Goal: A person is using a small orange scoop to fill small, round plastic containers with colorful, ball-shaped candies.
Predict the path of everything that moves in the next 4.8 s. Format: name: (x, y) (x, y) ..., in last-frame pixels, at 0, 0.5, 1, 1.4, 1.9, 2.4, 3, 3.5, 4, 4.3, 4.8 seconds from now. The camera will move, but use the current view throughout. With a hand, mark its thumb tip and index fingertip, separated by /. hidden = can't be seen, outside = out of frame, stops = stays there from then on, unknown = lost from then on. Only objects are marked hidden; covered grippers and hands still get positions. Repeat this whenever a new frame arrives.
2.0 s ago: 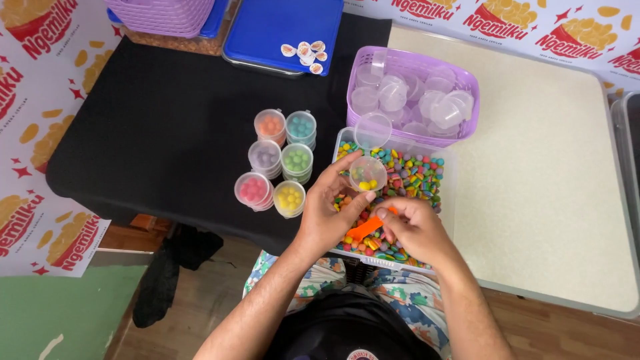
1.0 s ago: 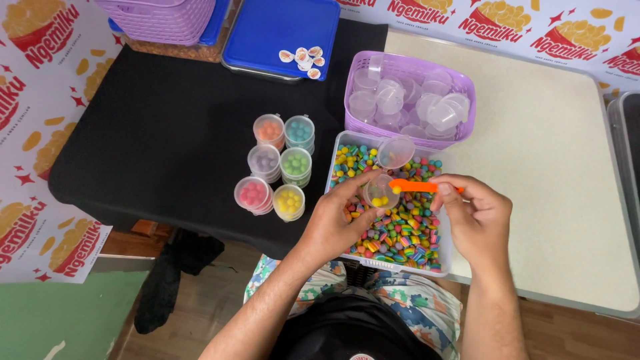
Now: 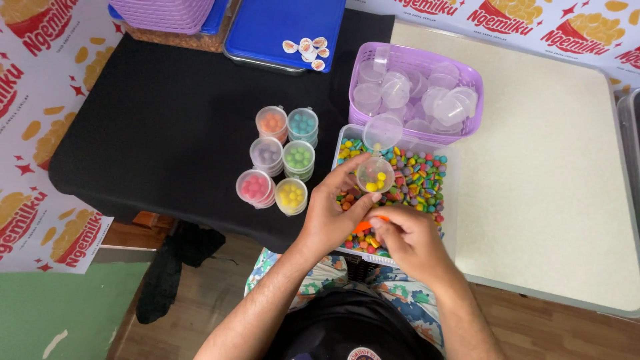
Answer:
small orange scoop: (366, 225) (363, 225) (369, 226) (406, 213) (424, 198) (418, 201) (418, 203) (439, 188) (393, 215) (388, 213) (388, 207)
small clear lidded cup of yellow candies: (375, 176) (373, 176) (372, 176) (379, 180) (397, 198) (397, 197) (396, 196) (377, 174) (371, 170) stops
left hand: (378, 196)/(367, 153) (377, 196)/(365, 152) (377, 195)/(364, 151) (384, 200)/(375, 158) (397, 218)/(399, 175) (397, 217)/(398, 175) (394, 217)/(395, 175) (373, 195)/(366, 156) (366, 188)/(358, 150) stops
right hand: (376, 219)/(363, 221) (371, 212)/(363, 229) (382, 210)/(372, 220) (436, 196)/(423, 193) (452, 195)/(439, 190) (440, 202)/(427, 193) (444, 206)/(430, 199) (464, 193)/(453, 185) (411, 207)/(398, 208) (403, 209)/(395, 206) (402, 205)/(390, 205)

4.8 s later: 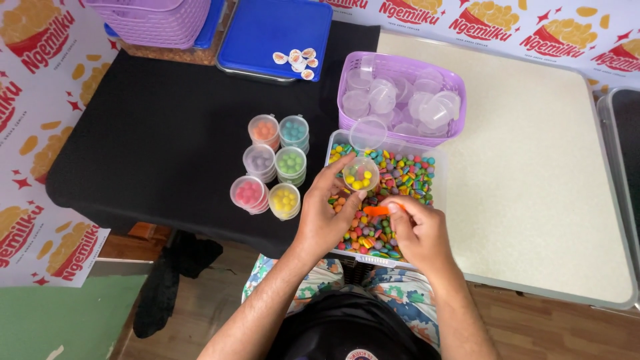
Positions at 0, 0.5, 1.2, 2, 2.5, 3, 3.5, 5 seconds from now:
small orange scoop: (377, 210) (380, 214) (380, 217) (420, 191) (406, 190) (405, 196) (406, 196) (395, 158)
small clear lidded cup of yellow candies: (360, 175) (363, 177) (363, 177) (383, 195) (383, 195) (382, 196) (382, 194) (368, 182)
left hand: (358, 193)/(349, 154) (362, 194)/(352, 155) (363, 195)/(353, 154) (384, 215)/(380, 174) (383, 217)/(382, 175) (384, 216)/(386, 175) (383, 214)/(385, 175) (368, 202)/(359, 161)
right hand: (391, 207)/(380, 208) (396, 207)/(383, 208) (397, 198)/(384, 202) (450, 189)/(437, 185) (428, 200)/(417, 195) (428, 199)/(415, 197) (430, 199)/(416, 198) (407, 159)/(393, 154)

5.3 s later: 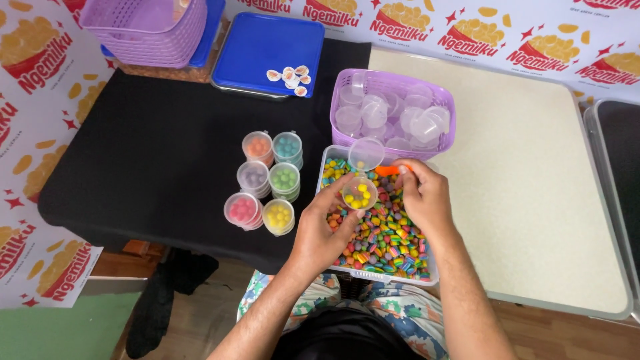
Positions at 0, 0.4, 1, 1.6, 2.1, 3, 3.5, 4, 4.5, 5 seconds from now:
small orange scoop: (388, 170) (391, 178) (395, 178) (417, 186) (391, 184) (388, 194) (418, 173) (378, 178) (385, 177) (411, 176)
left hand: (360, 214)/(350, 173) (361, 214)/(350, 174) (356, 214)/(345, 174) (369, 222)/(357, 182) (371, 220)/(360, 180) (369, 221)/(364, 178) (359, 215)/(351, 174) (352, 210)/(340, 172) (353, 209)/(341, 170) (368, 218)/(355, 177)
right hand: (405, 169)/(390, 166) (408, 169)/(393, 170) (413, 165)/(399, 168) (440, 173)/(426, 172) (410, 180)/(395, 179) (412, 190)/(394, 190) (447, 171)/(429, 167) (391, 174)/(379, 172) (402, 168)/(390, 168) (436, 163)/(423, 160)

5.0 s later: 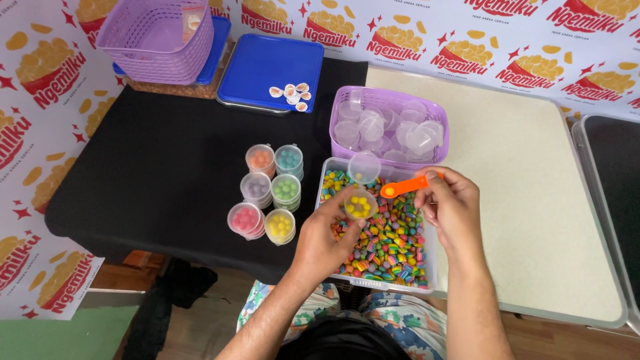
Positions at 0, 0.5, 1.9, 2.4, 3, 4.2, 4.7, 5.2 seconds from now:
small orange scoop: (406, 186) (380, 191) (398, 190) (362, 196) (351, 177) (354, 183) (339, 210) (330, 219)
small clear lidded cup of yellow candies: (359, 205) (361, 207) (344, 196) (332, 190) (326, 189) (326, 188) (318, 187) (313, 187)
left hand: (365, 226)/(353, 187) (362, 224)/(352, 186) (342, 214)/(332, 178) (333, 209)/(314, 174) (329, 207)/(308, 172) (331, 205)/(308, 170) (325, 203)/(298, 170) (321, 203)/(294, 170)
right hand: (429, 174)/(417, 171) (398, 187)/(382, 182) (418, 185)/(404, 183) (375, 196)/(362, 190) (365, 175)/(349, 172) (367, 176)/(353, 176) (351, 198)/(337, 201) (339, 207)/(325, 210)

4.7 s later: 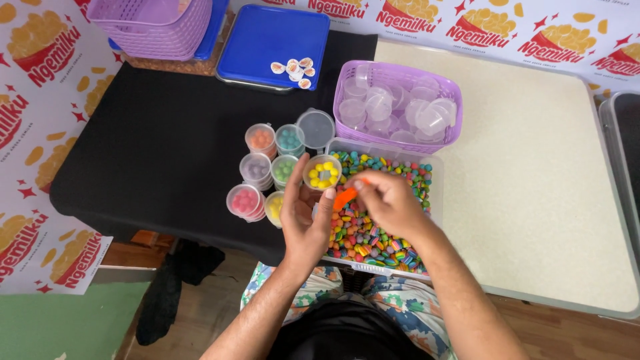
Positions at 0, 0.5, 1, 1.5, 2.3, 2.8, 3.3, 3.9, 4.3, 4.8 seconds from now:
small orange scoop: (345, 197) (337, 205) (344, 209) (340, 201) (338, 213) (359, 203) (385, 185) (365, 197) (400, 200) (423, 229)
small clear lidded cup of yellow candies: (322, 173) (317, 173) (321, 174) (322, 174) (325, 175) (334, 177) (363, 193) (364, 196) (361, 195) (364, 200)
left hand: (329, 190)/(302, 155) (326, 189)/(297, 154) (327, 191)/(300, 156) (329, 192)/(302, 154) (332, 192)/(305, 153) (340, 196)/(314, 159) (366, 212)/(356, 171) (365, 213)/(358, 172) (364, 215)/(356, 173) (365, 221)/(359, 178)
right hand: (358, 184)/(343, 187) (345, 194)/(330, 196) (354, 189)/(341, 196) (360, 185)/(349, 192) (345, 194)/(333, 197) (380, 180)/(369, 179) (411, 163)/(399, 163) (405, 172)/(388, 172) (447, 178)/(432, 178) (459, 203)/(464, 190)

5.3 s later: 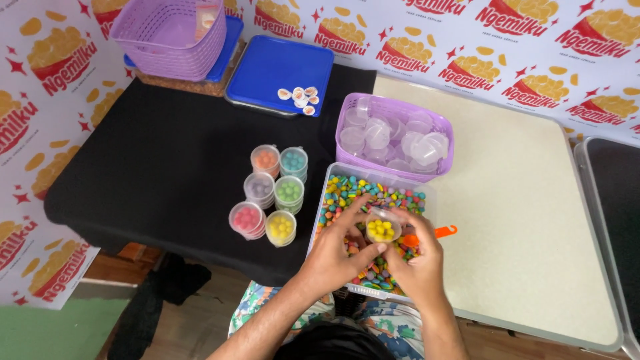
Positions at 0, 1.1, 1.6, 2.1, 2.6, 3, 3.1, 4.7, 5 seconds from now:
small clear lidded cup of yellow candies: (382, 228) (390, 243) (389, 247) (386, 231) (378, 210) (273, 223) (271, 223) (309, 230) (309, 230)
left hand: (382, 247)/(369, 192) (382, 251)/(379, 232) (380, 253)/(385, 236) (389, 249)/(380, 214) (382, 247)/(388, 230) (388, 252)/(388, 247) (386, 254)/(386, 251) (449, 274)/(459, 267) (459, 304)/(465, 276)
right hand: (386, 241)/(396, 210) (390, 252)/(411, 236) (392, 255)/(406, 239) (391, 252)/(397, 241) (387, 224)/(394, 224) (289, 234)/(298, 237) (285, 234)/(296, 236) unknown

